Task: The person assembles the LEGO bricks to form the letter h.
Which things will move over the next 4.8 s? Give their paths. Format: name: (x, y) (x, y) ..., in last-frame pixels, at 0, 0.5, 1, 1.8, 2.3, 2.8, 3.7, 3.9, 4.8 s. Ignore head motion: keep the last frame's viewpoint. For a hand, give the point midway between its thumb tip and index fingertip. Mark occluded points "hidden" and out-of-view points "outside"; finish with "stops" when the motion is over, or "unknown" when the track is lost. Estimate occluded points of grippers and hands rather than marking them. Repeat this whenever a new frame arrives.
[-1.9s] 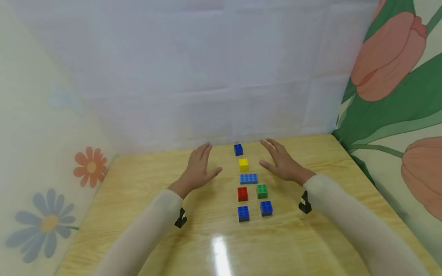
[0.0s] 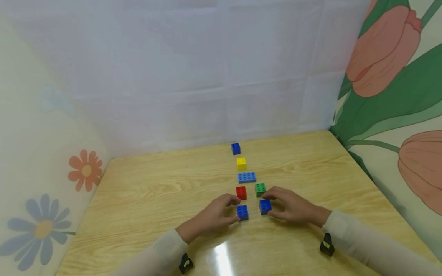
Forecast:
dark blue square LEGO brick: (265, 206) (265, 207) (265, 207) (265, 206) (265, 206) (263, 206) (261, 199) (261, 199) (254, 197)
right hand: (250, 204) (251, 204) (250, 205) (250, 204) (250, 204) (248, 203) (247, 197) (246, 196) (239, 196)

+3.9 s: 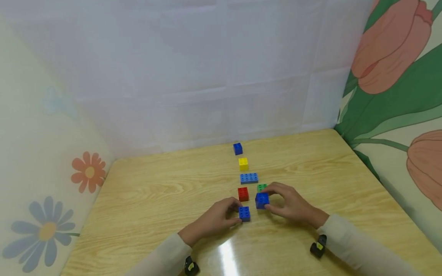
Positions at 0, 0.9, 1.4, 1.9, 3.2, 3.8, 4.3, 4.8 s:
dark blue square LEGO brick: (262, 200) (255, 198) (253, 197) (252, 195) (251, 199) (249, 202) (248, 204) (247, 205)
right hand: (247, 198) (241, 197) (239, 195) (239, 193) (237, 196) (236, 198) (234, 201) (233, 203)

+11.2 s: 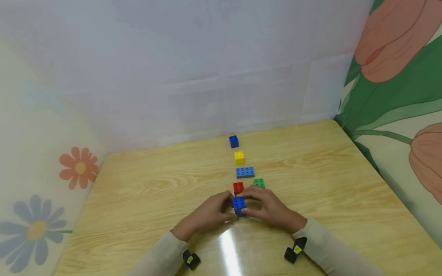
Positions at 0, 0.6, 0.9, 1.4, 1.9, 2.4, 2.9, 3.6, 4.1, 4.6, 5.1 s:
dark blue square LEGO brick: (240, 213) (239, 212) (239, 213) (239, 212) (239, 213) (238, 214) (232, 210) (224, 205) (220, 203) (214, 200) (210, 198)
dark blue square LEGO brick: (239, 204) (239, 203) (238, 203) (238, 203) (238, 204) (236, 204) (231, 202) (222, 197) (218, 195) (212, 191) (208, 189)
left hand: (224, 208) (224, 207) (224, 207) (224, 208) (224, 208) (221, 209) (216, 207) (209, 202) (205, 199) (199, 196) (196, 194)
right hand: (226, 203) (225, 202) (225, 203) (225, 203) (225, 203) (226, 201) (233, 196) (240, 186) (244, 182) stops

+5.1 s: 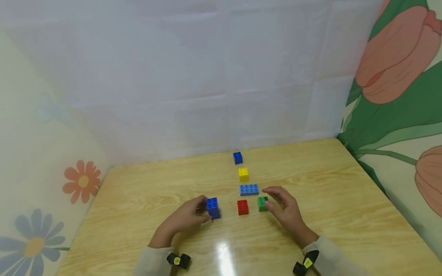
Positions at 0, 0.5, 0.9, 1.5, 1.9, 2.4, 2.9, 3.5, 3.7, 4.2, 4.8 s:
left hand: (199, 209) (197, 208) (196, 207) (186, 190) (194, 189) (220, 199) (231, 204) (230, 203) (229, 203) stops

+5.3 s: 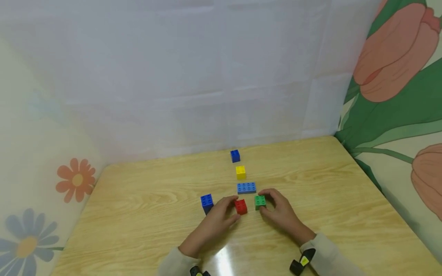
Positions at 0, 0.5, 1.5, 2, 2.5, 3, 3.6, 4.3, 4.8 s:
red square LEGO brick: (241, 206) (242, 208) (243, 211) (243, 212) (243, 215) (244, 217) stops
green square LEGO brick: (260, 202) (260, 202) (256, 202) (252, 205) (247, 206) stops
right hand: (245, 199) (244, 199) (241, 200) (237, 201) (234, 202) stops

